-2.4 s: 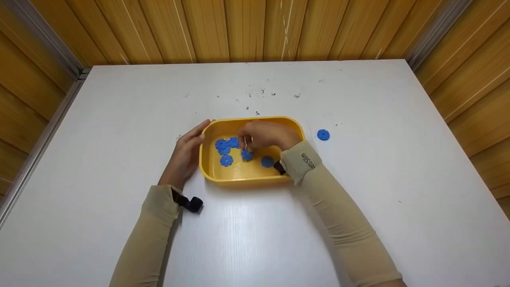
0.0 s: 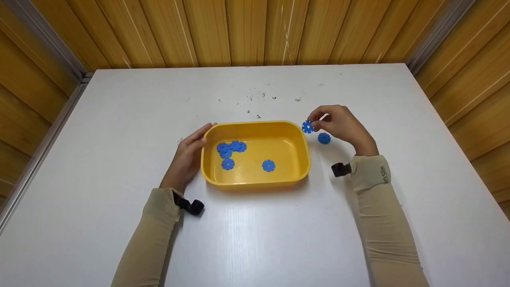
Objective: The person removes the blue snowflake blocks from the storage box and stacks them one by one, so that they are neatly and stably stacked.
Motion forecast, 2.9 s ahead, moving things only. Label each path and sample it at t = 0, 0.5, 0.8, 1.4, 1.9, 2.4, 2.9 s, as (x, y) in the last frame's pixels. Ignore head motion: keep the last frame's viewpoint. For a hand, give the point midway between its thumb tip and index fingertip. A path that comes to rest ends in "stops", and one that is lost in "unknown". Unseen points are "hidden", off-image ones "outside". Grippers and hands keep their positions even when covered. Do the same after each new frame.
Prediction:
blue snowflake block: (308, 127) (318, 132) (322, 134) (324, 136) stops
right hand: (315, 126) (326, 131) (330, 133) (331, 135) (332, 136) (331, 131) (317, 126)

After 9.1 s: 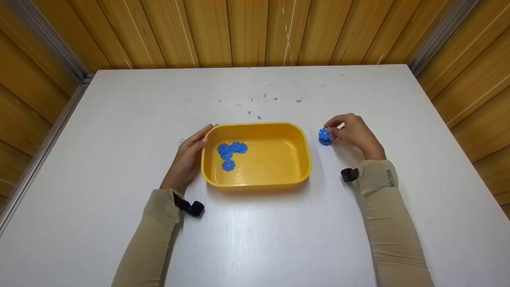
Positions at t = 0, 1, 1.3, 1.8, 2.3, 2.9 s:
right hand: (331, 132) (332, 137) (332, 137) (332, 136) (331, 130) (316, 122)

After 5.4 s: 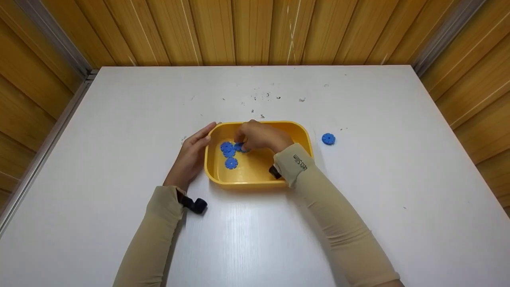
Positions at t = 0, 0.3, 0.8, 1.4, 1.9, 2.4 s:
blue snowflake block: (238, 147) (238, 148) (243, 153) (245, 154) (247, 153) (254, 147)
right hand: (243, 150) (242, 150) (245, 157) (247, 155) (250, 151) (255, 146)

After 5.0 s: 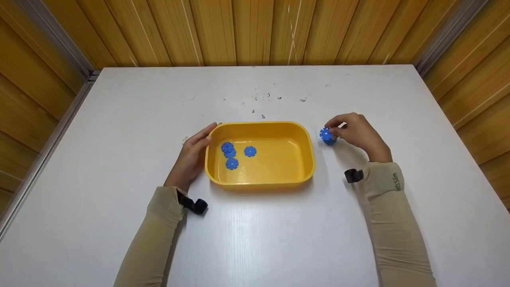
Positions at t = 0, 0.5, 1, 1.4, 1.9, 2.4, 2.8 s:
right hand: (333, 132) (338, 134) (338, 135) (338, 136) (337, 133) (326, 126) (311, 124)

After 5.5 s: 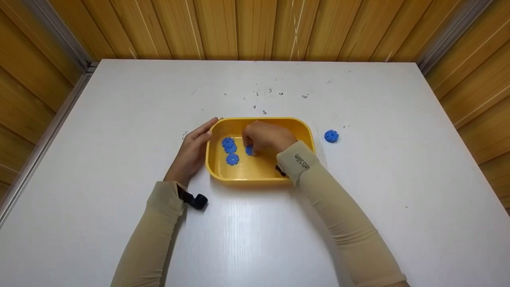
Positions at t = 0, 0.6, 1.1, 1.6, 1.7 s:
blue snowflake block: (250, 150) (253, 152) (255, 152) (260, 144) (262, 144)
right hand: (255, 154) (256, 153) (257, 154) (264, 146) (265, 145)

